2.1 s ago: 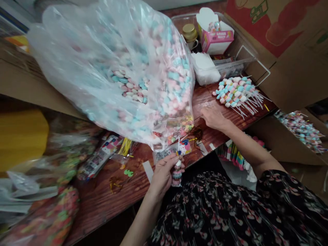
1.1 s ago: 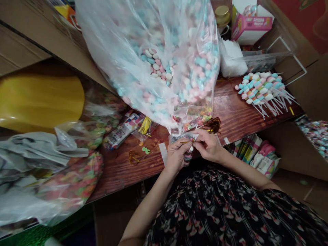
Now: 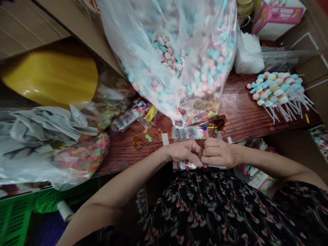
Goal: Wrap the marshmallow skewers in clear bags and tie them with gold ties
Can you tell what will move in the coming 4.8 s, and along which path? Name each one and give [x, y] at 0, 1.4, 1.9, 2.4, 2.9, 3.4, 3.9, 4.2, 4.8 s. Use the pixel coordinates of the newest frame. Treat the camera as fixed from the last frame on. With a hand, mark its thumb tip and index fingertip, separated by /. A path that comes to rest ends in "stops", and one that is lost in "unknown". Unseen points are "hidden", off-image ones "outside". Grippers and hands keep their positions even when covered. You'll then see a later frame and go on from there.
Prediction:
marshmallow skewer in clear bag: [187, 165] [178, 157] [148, 164] hidden hidden hidden hidden hidden hidden
marshmallow skewer: hidden hidden hidden hidden hidden [304, 76] [235, 123] [227, 125] [218, 128]
clear printed wrapper bag: [190, 133] [190, 133] [190, 133] [190, 133] [190, 133] [190, 133] [196, 129] [195, 128] [192, 129]
left hand: [202, 169]/[201, 166] [180, 139]/[179, 124] [153, 168]/[153, 161] [174, 151]/[179, 147] [190, 135]/[195, 129] [191, 136]/[194, 135] [193, 133]/[192, 133] [188, 133]/[189, 133] [189, 128]/[190, 127]
right hand: [206, 166]/[204, 164] [182, 144]/[184, 142] [156, 161]/[155, 161] [274, 111]/[267, 110] [293, 93]/[292, 93] [307, 98]/[301, 99] [254, 129]/[252, 130] [247, 131]/[244, 132] [239, 132]/[236, 133]

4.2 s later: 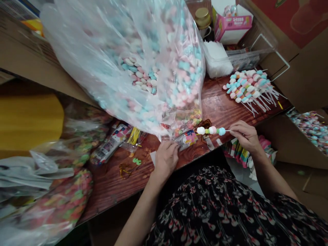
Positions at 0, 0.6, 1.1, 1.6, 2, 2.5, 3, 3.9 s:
marshmallow skewer: [213, 131] [205, 135] [205, 136] [201, 135] [203, 135] [195, 143] [192, 145] [188, 148]
clear printed wrapper bag: [182, 140] [180, 142] [180, 145] [179, 145] [186, 146] [187, 145] [187, 147] [185, 151]
left hand: [177, 147]/[179, 147] [177, 141]/[178, 140] [177, 145]/[179, 143] [176, 144]/[179, 143] [180, 147]/[182, 146] [181, 147]/[183, 146] [187, 151]/[188, 145] [190, 152]/[187, 149]
right hand: [231, 132]/[229, 133] [224, 135]/[222, 136] [224, 135]/[222, 137] [221, 133]/[218, 135] [222, 130]/[220, 133] [216, 139]/[212, 141] [215, 142]/[210, 141] [210, 144]/[211, 145]

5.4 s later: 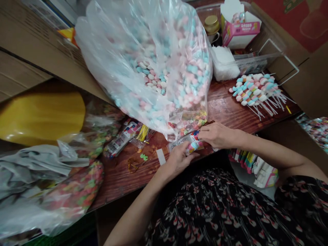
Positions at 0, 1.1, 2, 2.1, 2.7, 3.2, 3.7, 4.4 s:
marshmallow skewer: [191, 148] [183, 149] [180, 167] [183, 169] [185, 167] [182, 153] [183, 150] [191, 156]
clear printed wrapper bag: [190, 149] [183, 150] [179, 169] [182, 171] [183, 168] [181, 154] [183, 152] [191, 158]
gold twist tie: hidden hidden hidden hidden hidden hidden [211, 103] [194, 147]
left hand: [196, 154]/[194, 149] [181, 137]/[183, 134] [190, 154]/[189, 161] [193, 158]/[191, 164] [195, 157]/[194, 163] [185, 146]/[187, 148] [187, 141]/[189, 143] [194, 148]/[195, 149]
right hand: [204, 138]/[202, 140] [185, 139]/[187, 142] [193, 153]/[184, 153] [193, 154]/[190, 153] [198, 156]/[195, 155] [224, 87]/[222, 86] [218, 105]/[212, 105] [200, 148]/[190, 145]

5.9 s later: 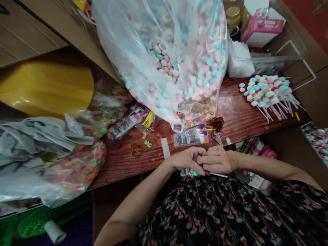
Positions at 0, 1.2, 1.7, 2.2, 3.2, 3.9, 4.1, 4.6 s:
marshmallow skewer: [192, 172] [197, 157] [178, 159] [138, 213] hidden hidden hidden hidden
clear printed wrapper bag: [190, 172] [197, 157] [178, 159] [138, 213] hidden hidden hidden hidden
gold twist tie: hidden [197, 135] [182, 153] hidden hidden hidden hidden hidden
marshmallow skewer: hidden hidden hidden hidden hidden [266, 87] [244, 107] [225, 132]
left hand: [203, 180]/[206, 163] [195, 145]/[193, 123] [180, 161]/[182, 151] [142, 201]/[142, 202] [191, 138]/[195, 137] [193, 136]/[194, 137] [193, 140]/[195, 137] [189, 145]/[195, 142]
right hand: [206, 173]/[205, 171] [201, 138]/[197, 139] [182, 157]/[185, 156] [207, 150]/[207, 153] [264, 107]/[264, 105] [275, 96]/[270, 97] [257, 114]/[253, 113] [238, 137]/[235, 137]

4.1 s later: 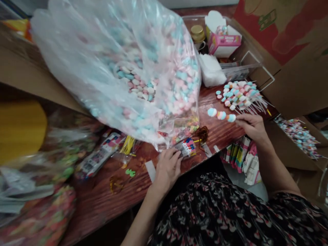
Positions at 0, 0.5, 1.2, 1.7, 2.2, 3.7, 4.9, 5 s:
marshmallow skewer: [222, 115] [211, 142] [204, 153] [198, 154] [189, 157] [197, 169] [195, 165] [193, 166]
clear printed wrapper bag: [182, 149] [179, 151] [178, 151] [179, 152] [179, 156] [189, 170] [192, 164] [191, 165]
left hand: [180, 157]/[182, 154] [178, 163]/[183, 159] [177, 157]/[174, 159] [177, 159]/[175, 162] [178, 161]/[175, 163] [203, 188]/[196, 179] [210, 177]/[206, 167] [210, 173]/[206, 163]
right hand: [235, 121]/[232, 120] [224, 145]/[221, 145] [220, 152]/[217, 154] [219, 153]/[214, 153] [207, 158]/[206, 159] [215, 162]/[215, 159] [202, 165]/[201, 162] [197, 167]/[196, 164]

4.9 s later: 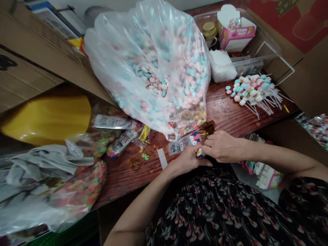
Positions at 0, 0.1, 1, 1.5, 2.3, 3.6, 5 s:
marshmallow skewer: [199, 153] [198, 154] [190, 158] [181, 169] hidden [184, 162] [194, 154]
clear printed wrapper bag: [198, 154] [197, 155] [190, 160] [181, 170] [186, 157] [184, 163] [193, 154]
left hand: [213, 165]/[210, 157] [212, 161]/[210, 153] [187, 149]/[193, 141] [186, 157]/[188, 164] [186, 160]/[187, 166] [191, 149]/[191, 152] [196, 149]/[196, 155]
right hand: [206, 154]/[205, 151] [200, 155]/[200, 152] [190, 147]/[190, 150] [188, 151]/[183, 150] [207, 145]/[207, 145] [206, 146]/[206, 148] [198, 150]/[198, 152]

